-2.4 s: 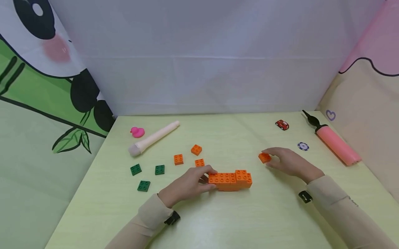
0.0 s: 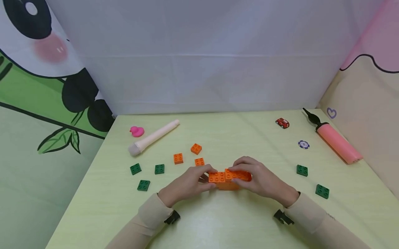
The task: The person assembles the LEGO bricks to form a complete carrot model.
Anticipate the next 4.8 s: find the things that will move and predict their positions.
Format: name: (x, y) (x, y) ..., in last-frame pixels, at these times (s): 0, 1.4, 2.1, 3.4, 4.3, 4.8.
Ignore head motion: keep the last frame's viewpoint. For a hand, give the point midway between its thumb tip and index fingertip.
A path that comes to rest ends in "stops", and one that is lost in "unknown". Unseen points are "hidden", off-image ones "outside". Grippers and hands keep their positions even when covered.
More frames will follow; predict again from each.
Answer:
orange square LEGO brick: (199, 162) hidden (200, 163) (218, 173) stops
left hand: (212, 180) (207, 170) (195, 164) (215, 176) (214, 176) (206, 171)
right hand: (226, 177) (236, 176) stops

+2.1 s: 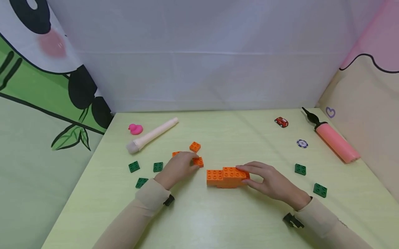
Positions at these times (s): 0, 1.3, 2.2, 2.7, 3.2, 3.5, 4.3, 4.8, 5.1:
orange square LEGO brick: (198, 162) (216, 172) (217, 171) (217, 170) (217, 170) (217, 170) hidden hidden hidden
orange square LEGO brick: (175, 154) (175, 154) (175, 154) (175, 154) (178, 156) (177, 156) (223, 163) (233, 167) (234, 168)
left hand: (194, 163) (213, 174) (213, 174) (204, 169) (175, 158) (173, 158) (219, 165) (228, 168) (229, 169)

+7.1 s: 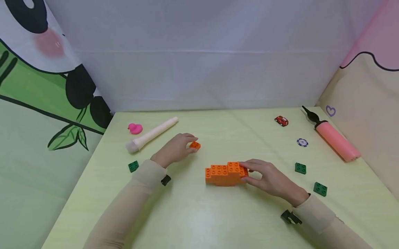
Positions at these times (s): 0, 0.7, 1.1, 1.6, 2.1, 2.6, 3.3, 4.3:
orange square LEGO brick: (195, 146) (195, 150) (203, 151) (220, 166) stops
left hand: (193, 145) (191, 153) (202, 151) (217, 167) (219, 168) (219, 169) (208, 166) (147, 181)

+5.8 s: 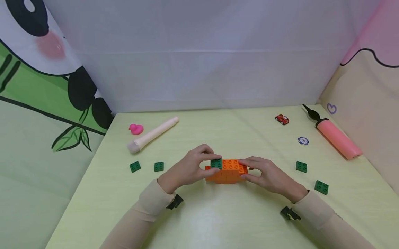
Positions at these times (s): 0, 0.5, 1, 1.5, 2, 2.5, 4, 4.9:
green square LEGO brick: (159, 166) (159, 166) (159, 166) (159, 167) (193, 155) (229, 162) stops
left hand: (214, 165) (214, 165) (172, 165) (156, 167) (190, 156) (225, 163) (223, 166) (212, 166)

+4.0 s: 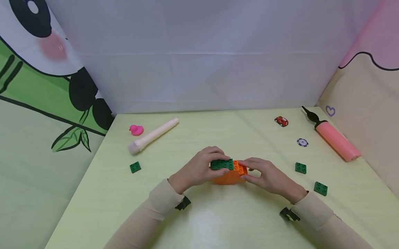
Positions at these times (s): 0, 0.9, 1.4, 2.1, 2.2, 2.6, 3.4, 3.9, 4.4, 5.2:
green square LEGO brick: (320, 189) (320, 189) (320, 189) (320, 187) (318, 187) (274, 166) (239, 165) stops
left hand: (223, 166) (212, 166) stops
right hand: (233, 170) (234, 169) (285, 176) (311, 188) (309, 186) (268, 168) (232, 167) (234, 165) (281, 165) (285, 165)

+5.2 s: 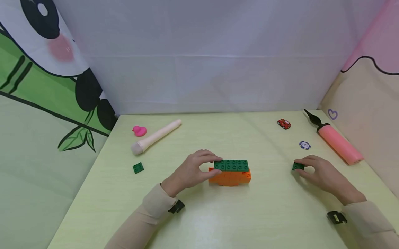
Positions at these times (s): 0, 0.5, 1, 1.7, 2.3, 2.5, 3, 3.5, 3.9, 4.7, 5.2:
green square LEGO brick: (298, 166) (259, 161) (249, 165) stops
green square LEGO brick: (138, 168) (138, 168) (138, 168) (138, 168) (139, 167) (139, 167) (151, 164) (206, 162) (214, 164) stops
left hand: (215, 167) (215, 167) (216, 167) (216, 167) (156, 164) (136, 167) (148, 165) (202, 164) (210, 165) stops
right hand: (288, 167) (252, 163) (242, 166) (240, 165) (240, 165) stops

